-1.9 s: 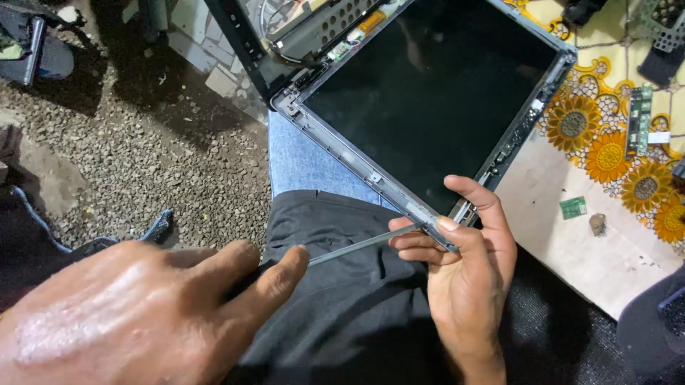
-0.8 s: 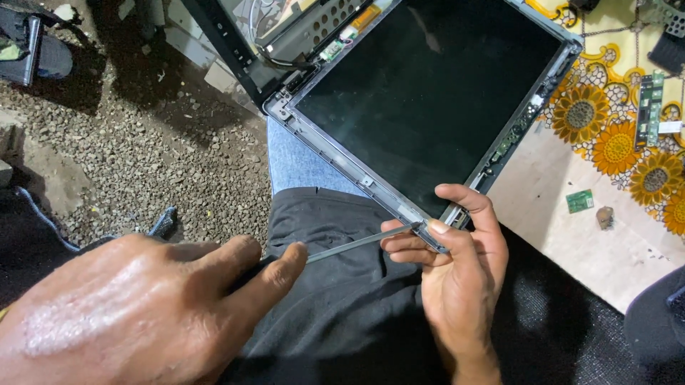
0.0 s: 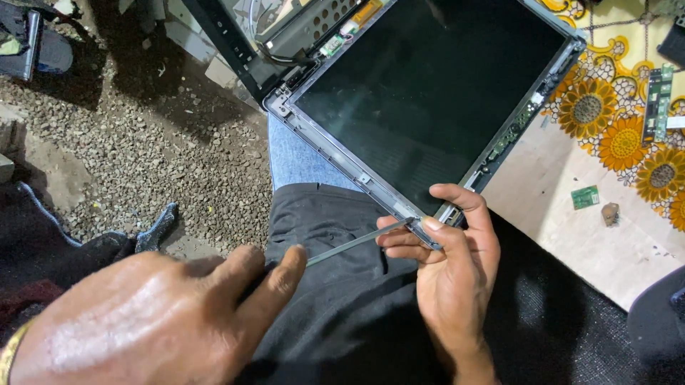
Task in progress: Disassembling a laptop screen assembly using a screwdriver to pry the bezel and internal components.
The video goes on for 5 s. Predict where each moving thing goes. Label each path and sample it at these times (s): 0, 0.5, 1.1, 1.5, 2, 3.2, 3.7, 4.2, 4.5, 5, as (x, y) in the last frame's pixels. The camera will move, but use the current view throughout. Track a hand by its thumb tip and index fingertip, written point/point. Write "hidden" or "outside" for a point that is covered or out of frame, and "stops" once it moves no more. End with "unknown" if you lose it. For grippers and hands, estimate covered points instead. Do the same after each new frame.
partly disassembled laptop: (405, 90) (405, 92) (407, 90) (407, 84) (422, 79) (419, 73) (410, 78) (396, 69) (383, 57) (380, 49)
long screwdriver with blue handle: (315, 259) (310, 260) (307, 248) (332, 224) (405, 208) (500, 191) (400, 136) (342, 104) (293, 94) (300, 89)
left hand: (262, 348)/(303, 248) outside/(300, 252) (247, 321)/(289, 235) (261, 258)/(301, 215) (336, 225)/(365, 191) (427, 178)/(418, 178) (404, 193)/(373, 110) (373, 175)/(350, 121) (352, 138)/(343, 117) (357, 133)/(349, 112)
right hand: (428, 223)/(429, 190) (429, 227)/(430, 187) (440, 225)/(431, 182) (461, 232)/(476, 172) (479, 226)/(498, 183) (482, 222)/(533, 154) (438, 219)/(430, 187) (418, 212)/(398, 197) (416, 208)/(400, 187) (433, 183)/(434, 156)

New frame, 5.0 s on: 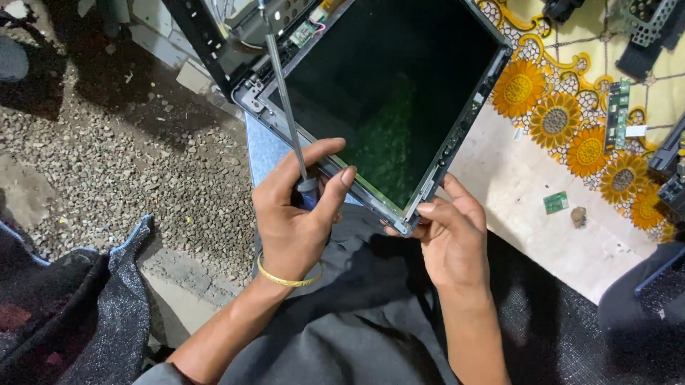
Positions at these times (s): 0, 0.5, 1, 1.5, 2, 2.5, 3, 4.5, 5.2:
long screwdriver with blue handle: (291, 126) (297, 126) (304, 127) (339, 126) (344, 123) (344, 122) (345, 123) (351, 124) (319, 274)
left hand: (349, 168)/(340, 147) (348, 170)/(340, 152) (355, 171)/(345, 150) (379, 177)/(367, 144) (385, 176)/(374, 145) (386, 173)/(376, 144) (385, 172)/(377, 145) (398, 177)/(372, 129) (254, 372)/(292, 271)
right hand: (421, 206)/(420, 177) (413, 198)/(423, 165) (417, 198)/(424, 163) (428, 198)/(435, 165) (438, 203)/(449, 141) (440, 202)/(446, 143) (423, 208)/(445, 142) (431, 221)/(447, 141) (425, 224)/(444, 147)

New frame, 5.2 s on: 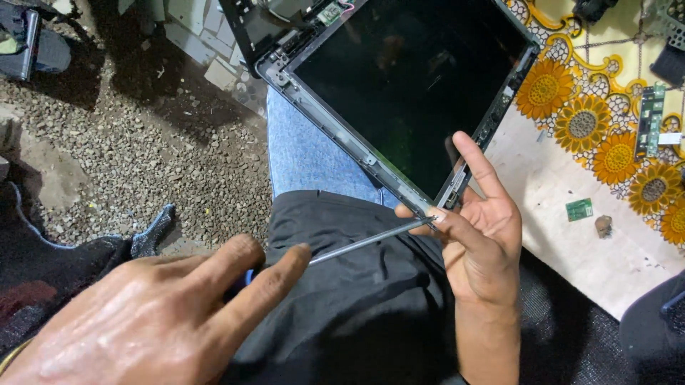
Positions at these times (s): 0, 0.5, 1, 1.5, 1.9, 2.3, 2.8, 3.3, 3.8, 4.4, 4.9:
partly disassembled laptop: (391, 68) (392, 69) (394, 68) (396, 69) (398, 70) (397, 73) (400, 81) stops
long screwdriver with blue handle: (326, 256) (320, 242) (324, 233) (330, 233) (335, 234) (340, 247) (330, 248) (325, 245) (319, 245) (322, 234) (322, 228)
left hand: (258, 345)/(300, 249) outside/(309, 234) (259, 338)/(315, 220) (276, 340)/(324, 224) (284, 313)/(325, 215) (309, 284)/(320, 228) (288, 289)/(321, 244) (278, 281)/(320, 234) (266, 276)/(310, 232) (272, 254)/(304, 227) (269, 245)/(311, 217)
right hand: (436, 212)/(460, 139) (436, 209)/(463, 136) (434, 210)/(461, 138) (433, 210)/(459, 137) (433, 212)/(459, 136) (417, 211)/(449, 139) (409, 209)/(443, 144) (414, 209)/(447, 142) (415, 209)/(448, 145) (430, 210)/(456, 145) (435, 213)/(460, 142)

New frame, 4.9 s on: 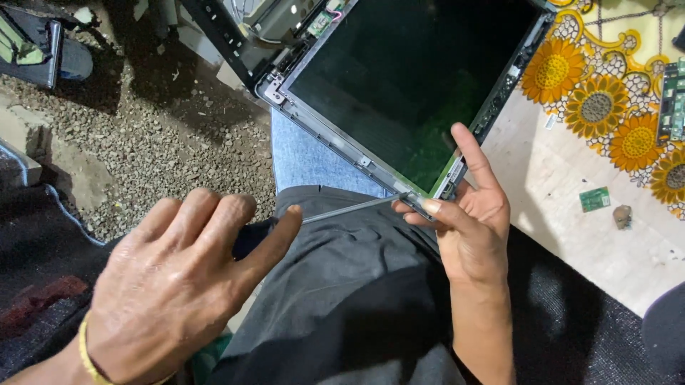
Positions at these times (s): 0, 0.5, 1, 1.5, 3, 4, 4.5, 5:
long screwdriver with blue handle: (306, 220) (314, 221) (311, 222) (312, 227) (306, 237) (305, 234) (313, 236) (321, 241)
left hand: (253, 237)/(294, 209) (262, 234)/(302, 205) (269, 238)/(292, 210) (267, 251)/(296, 215) (272, 269)/(298, 211) (256, 264)/(292, 230) (267, 260)/(298, 230) (279, 267)/(311, 234)
right hand: (427, 203)/(455, 129) (424, 203)/(452, 130) (415, 204)/(446, 130) (420, 204)/(449, 130) (410, 202)/(444, 130) stops

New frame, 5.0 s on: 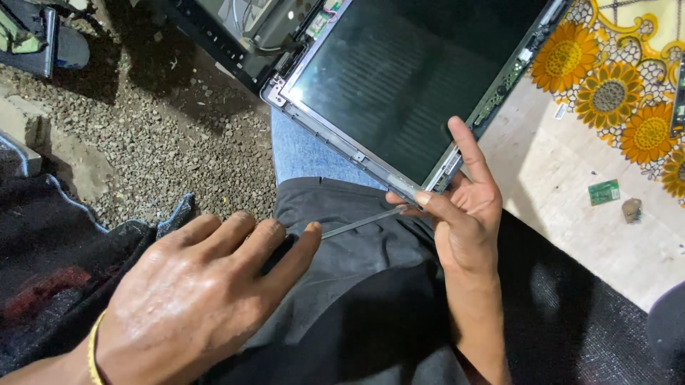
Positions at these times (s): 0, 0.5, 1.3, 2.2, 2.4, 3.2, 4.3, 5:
partly disassembled laptop: (394, 60) (389, 61) (387, 64) (385, 49) (387, 47) (381, 11) stops
long screwdriver with blue handle: (324, 235) (326, 236) (313, 235) (352, 172) (356, 172) (368, 182) (379, 167) (389, 177)
left hand: (281, 263)/(314, 228) (284, 260)/(315, 231) (276, 274)/(296, 228) (316, 202)/(334, 171) (320, 201)/(339, 170) (337, 206)/(357, 184) (353, 197)/(371, 175) (354, 209)/(376, 179)
right hand: (417, 194)/(453, 123) (418, 196)/(452, 123) (411, 193)/(447, 122) (452, 186)/(482, 157) (448, 179)/(477, 173) (472, 143)/(449, 136) (485, 105)/(459, 114) (512, 96)/(493, 144)

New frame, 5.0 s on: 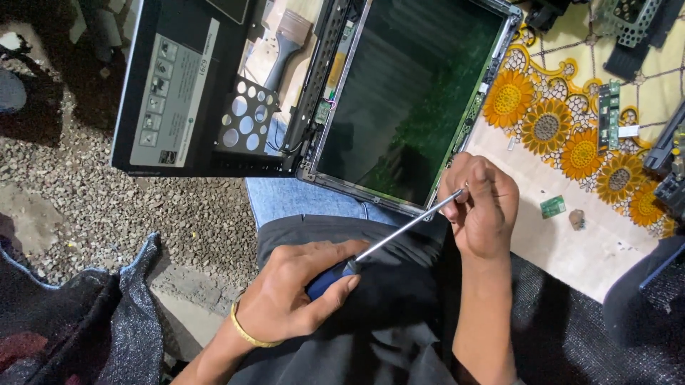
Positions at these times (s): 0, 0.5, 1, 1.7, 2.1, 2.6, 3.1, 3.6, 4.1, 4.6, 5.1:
partly disassembled laptop: (353, 86) (353, 86) (353, 86) (353, 86) (353, 86) (353, 86) (344, 84) (334, 110) (462, 172) (503, 182) (490, 171)
long screwdriver with blue handle: (380, 244) (383, 241) (380, 240) (374, 245) (366, 243) (173, 251) (179, 181) (107, 96) outside (526, 39) (259, 232)
left hand: (354, 281)/(368, 244) (361, 277)/(371, 243) (357, 276)/(367, 241) (351, 280)/(363, 248) (344, 277)/(353, 245) (251, 255)/(223, 250) (239, 162)/(237, 189) (190, 90)/(194, 102) (491, 17)/(443, 44) (567, 83)/(575, 40) (308, 218)/(320, 207)
right hand: (475, 164)/(464, 200) (474, 168)/(464, 190) (462, 171)/(464, 197) (455, 184)/(449, 188) (443, 185)/(439, 191) (479, 44)/(488, 13) (456, 48)/(480, 14) (450, 127)/(479, 123) (516, 253)/(517, 256) (458, 276)/(474, 255) (406, 220)/(392, 215)

